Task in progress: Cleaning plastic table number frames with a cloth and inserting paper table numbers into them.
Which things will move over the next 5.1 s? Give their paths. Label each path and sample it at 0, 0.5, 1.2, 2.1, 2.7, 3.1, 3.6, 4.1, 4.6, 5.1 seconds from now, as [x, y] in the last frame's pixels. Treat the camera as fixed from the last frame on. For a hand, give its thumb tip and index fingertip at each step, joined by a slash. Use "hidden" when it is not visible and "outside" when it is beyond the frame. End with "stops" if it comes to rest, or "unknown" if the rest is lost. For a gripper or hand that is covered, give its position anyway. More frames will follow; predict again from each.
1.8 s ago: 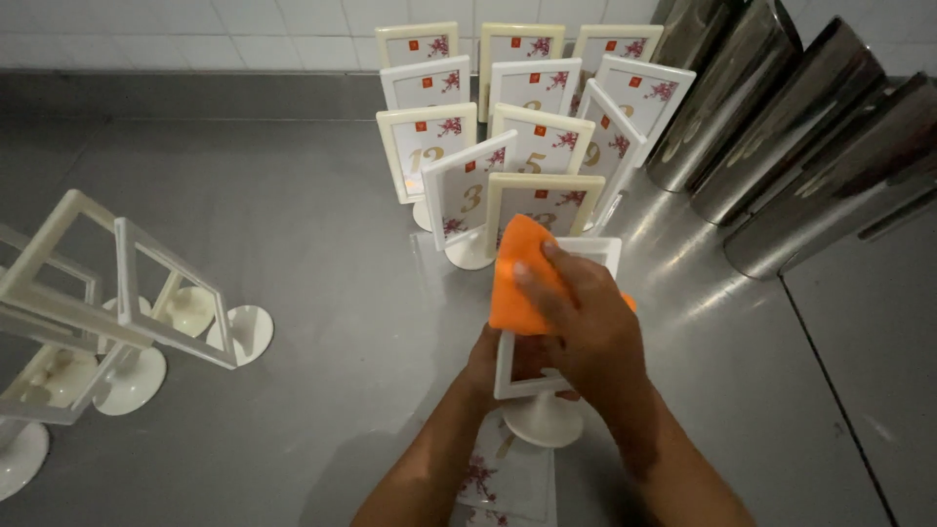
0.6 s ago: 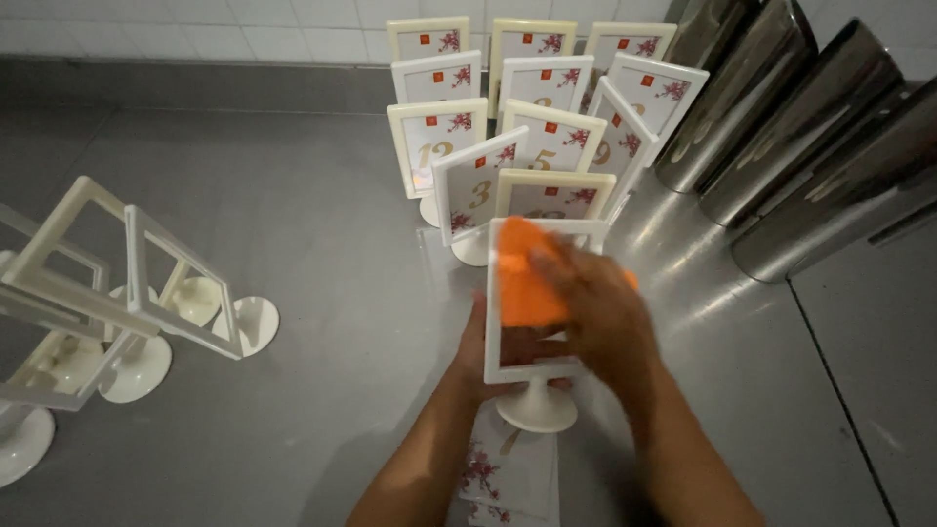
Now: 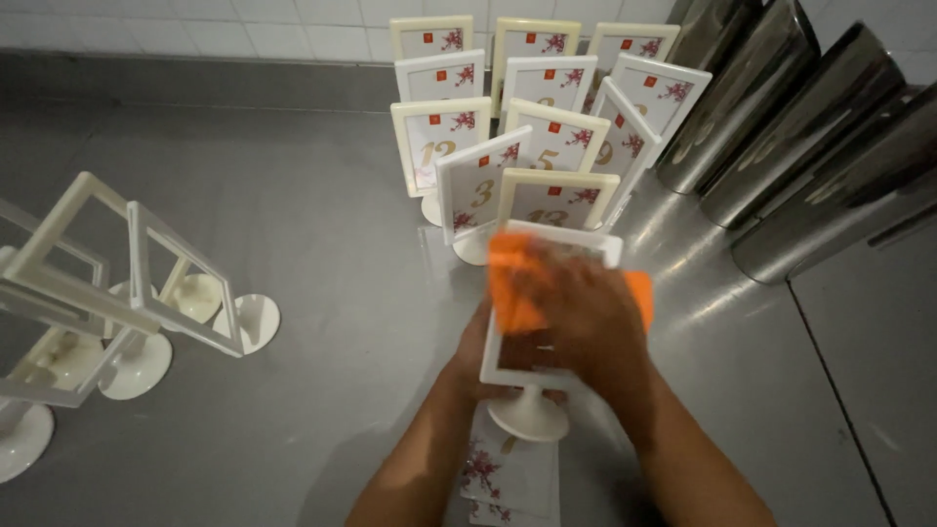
orange cleaning cloth: [530, 284] [503, 330] [517, 321] [559, 370] [557, 363] [537, 374] [541, 368] [632, 316] [663, 342] [663, 342]
empty white plastic frame stand: [548, 316] [538, 304] [546, 319] [509, 289] [496, 284] [505, 286] [508, 289] [498, 282] [516, 289] [567, 262]
left hand: [490, 284]/[564, 301] [478, 283]/[556, 295] [496, 290]/[558, 300] [440, 277]/[527, 264] [430, 278]/[514, 256] [436, 282]/[520, 260] [438, 282]/[522, 264] [433, 280]/[516, 257] [479, 311]/[518, 263] [465, 282]/[503, 265]
right hand: [524, 319]/[515, 274] [515, 350]/[488, 319] [527, 354]/[509, 310] [576, 388]/[543, 368] [570, 388]/[549, 367] [553, 391]/[528, 371] [551, 383]/[531, 360] [611, 345]/[619, 294] [523, 388]/[534, 354] [625, 336]/[603, 317]

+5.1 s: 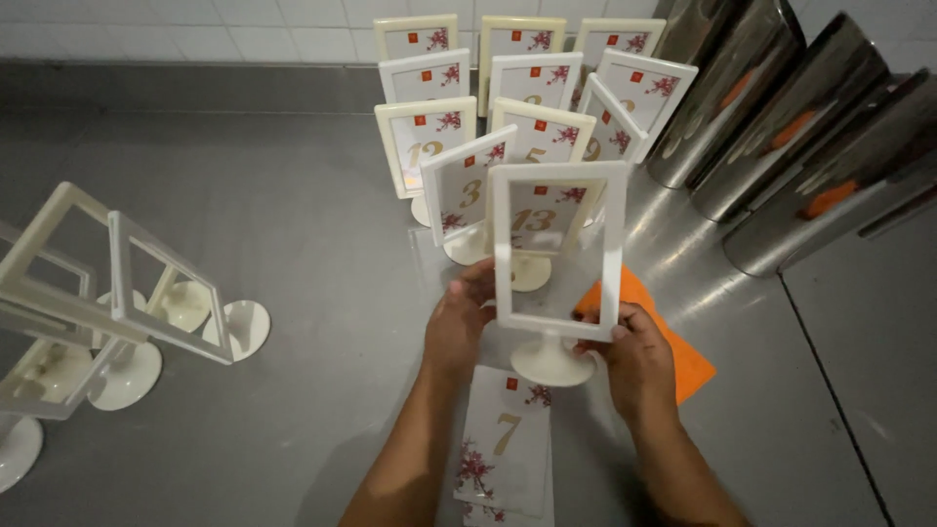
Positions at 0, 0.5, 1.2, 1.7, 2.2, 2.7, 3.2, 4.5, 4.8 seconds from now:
orange cleaning cloth: [662, 337] [662, 337] [624, 309] [606, 327] [497, 402] [502, 407] [514, 399] [505, 380] [547, 339]
empty white plastic frame stand: [558, 259] [510, 276] [492, 281] [497, 281] [517, 288] [524, 291] [521, 292] [514, 286] [484, 276]
left hand: [455, 282]/[494, 264] [447, 291]/[530, 268] [437, 309]/[517, 265] [447, 314]/[524, 267] [446, 295]/[533, 278] [454, 295]/[536, 273] [454, 295]/[536, 274] [443, 294]/[528, 271] [414, 289]/[506, 264]
right hand: [618, 332]/[596, 313] [576, 336]/[574, 301] [605, 354]/[626, 302] [618, 329]/[615, 293] [528, 423]/[489, 399] [521, 418]/[496, 401] [531, 419]/[510, 392] [523, 399]/[502, 384] [561, 370]/[542, 336]

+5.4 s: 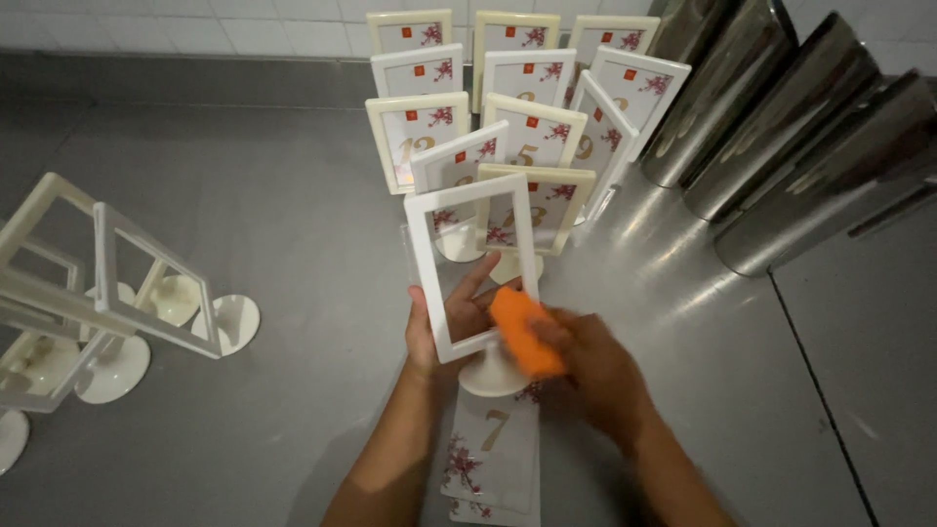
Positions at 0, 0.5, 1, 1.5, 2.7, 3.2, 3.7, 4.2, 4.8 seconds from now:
orange cleaning cloth: [527, 332] [541, 326] [572, 288] [555, 329] [552, 242] [579, 228] [577, 231] [588, 230] [484, 356]
empty white plastic frame stand: [474, 274] [474, 273] [509, 294] [490, 284] [524, 300] [524, 302] [518, 296] [520, 298] [500, 284]
left hand: [402, 288]/[498, 258] [401, 284]/[496, 255] [435, 286]/[530, 280] [417, 290]/[521, 269] [459, 296]/[543, 289] [457, 304]/[545, 285] [447, 297]/[542, 283] [443, 295]/[540, 282] [418, 282]/[521, 269]
right hand: [539, 369]/[526, 328] [557, 355]/[540, 321] [585, 295]/[584, 264] [573, 337]/[564, 316] [575, 283]/[554, 238] [597, 271]/[573, 227] [597, 269]/[567, 224] [606, 268]/[577, 223] [490, 380]/[455, 362]

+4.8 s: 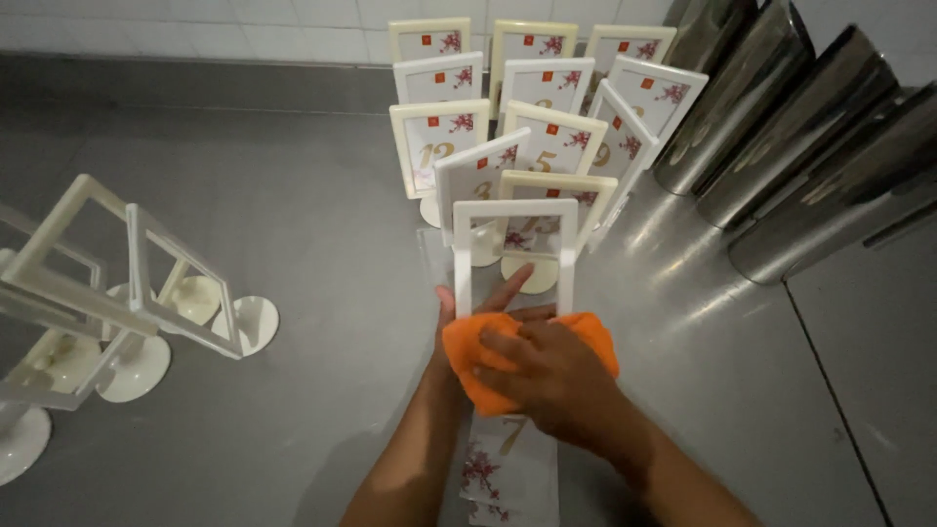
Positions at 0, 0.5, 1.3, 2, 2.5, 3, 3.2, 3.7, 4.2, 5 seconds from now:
orange cleaning cloth: [505, 357] [498, 328] [489, 382] [514, 392] [646, 357] [676, 375] stops
empty white plastic frame stand: [514, 287] [536, 299] [532, 300] [518, 289] [509, 287] [539, 308] [506, 273] [543, 251] stops
clear plastic sheet: hidden hidden hidden hidden hidden hidden [509, 433] [509, 433] [509, 433] [551, 312]
left hand: [434, 284]/[534, 273] [456, 284]/[538, 275] [463, 289]/[551, 294] [451, 281]/[546, 276] [442, 291]/[533, 269] [465, 310]/[506, 293] [448, 273]/[465, 280] [506, 296]/[481, 250] [511, 368]/[494, 329] [529, 314]/[524, 300]
right hand: [506, 382]/[472, 364] [511, 353]/[485, 321] [503, 409]/[480, 376] [544, 416]/[505, 393] [635, 380]/[618, 332] [570, 348]/[563, 326] [539, 312]/[541, 306] [569, 279]/[571, 268] [548, 369]/[554, 340] [583, 325]/[582, 310]

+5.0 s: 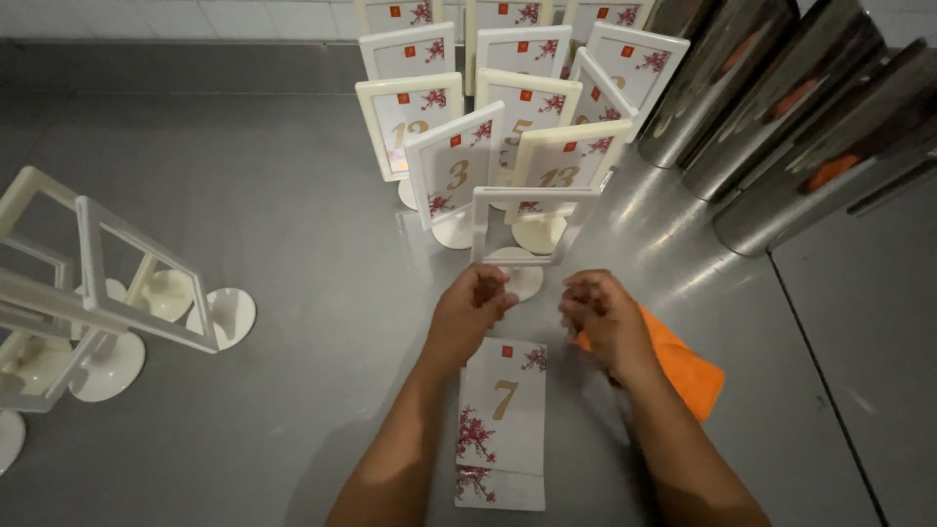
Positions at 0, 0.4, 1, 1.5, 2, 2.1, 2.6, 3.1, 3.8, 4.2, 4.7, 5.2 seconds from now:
orange cleaning cloth: [674, 362] [633, 346] [637, 311] [536, 294] [541, 298] [559, 286] [539, 294] [521, 307] [483, 356] [482, 356] [484, 350] [506, 327]
clear plastic sheet: [536, 293] [544, 329] [518, 317] [516, 325] [518, 327] [519, 323] [503, 319] [492, 314] [480, 300] [490, 300] [506, 313] [516, 320]
left hand: [515, 296]/[510, 281] [497, 286]/[572, 286] [478, 278]/[546, 259] [477, 281]/[549, 267] [483, 281]/[551, 270] [486, 280]/[554, 270] [468, 275]/[535, 263] [453, 272]/[520, 251] [425, 265]/[496, 236] [431, 269]/[502, 241] [451, 273]/[524, 249] [469, 277]/[544, 260]
right hand: [571, 305]/[569, 290] [607, 289]/[615, 259] [640, 298]/[643, 265] [545, 328]/[540, 278] [539, 331]/[540, 280] [554, 330]/[557, 272] [534, 339]/[535, 288] [523, 348]/[518, 297] [500, 391]/[475, 344] [498, 398]/[473, 344] [491, 389]/[479, 340] [515, 361]/[507, 312]

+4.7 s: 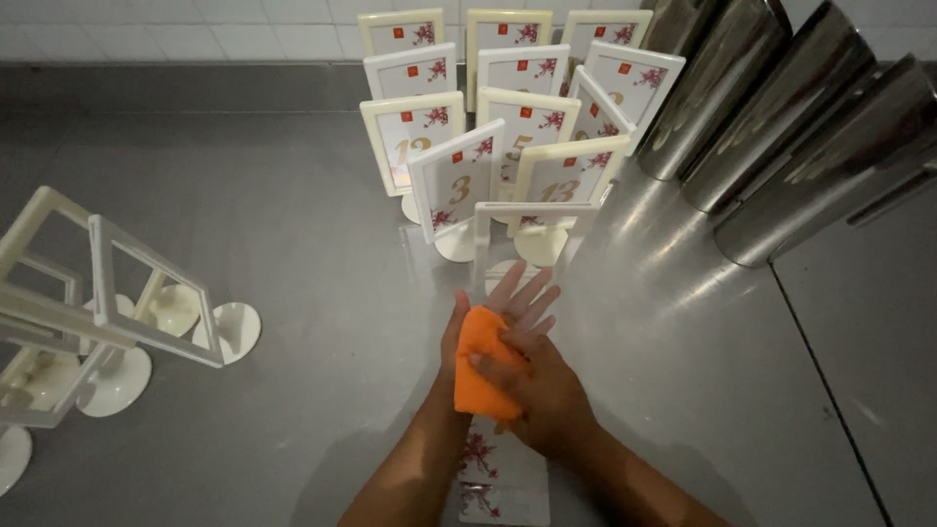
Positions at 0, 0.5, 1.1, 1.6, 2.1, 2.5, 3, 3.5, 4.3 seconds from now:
orange cleaning cloth: [488, 363] [509, 339] [540, 315] [527, 316] [534, 313] [511, 347] [530, 322] [580, 298] [637, 336]
clear plastic sheet: [509, 325] [520, 332] [519, 335] [497, 324] [489, 316] [476, 311] [482, 317] [520, 327] [519, 309]
left hand: [454, 286]/[526, 261] [472, 289]/[546, 272] [483, 297]/[551, 285] [454, 282]/[519, 259] [444, 278]/[509, 254] [423, 277]/[490, 245] [433, 281]/[503, 250] [493, 289]/[546, 276] [495, 293]/[487, 255]
right hand: [495, 401]/[483, 353] [518, 373]/[510, 325] [545, 345]/[540, 298] [531, 357]/[522, 310] [531, 355]/[522, 312] [511, 381]/[501, 341] [531, 361]/[524, 315] [583, 324]/[577, 283] [540, 344]/[553, 323]

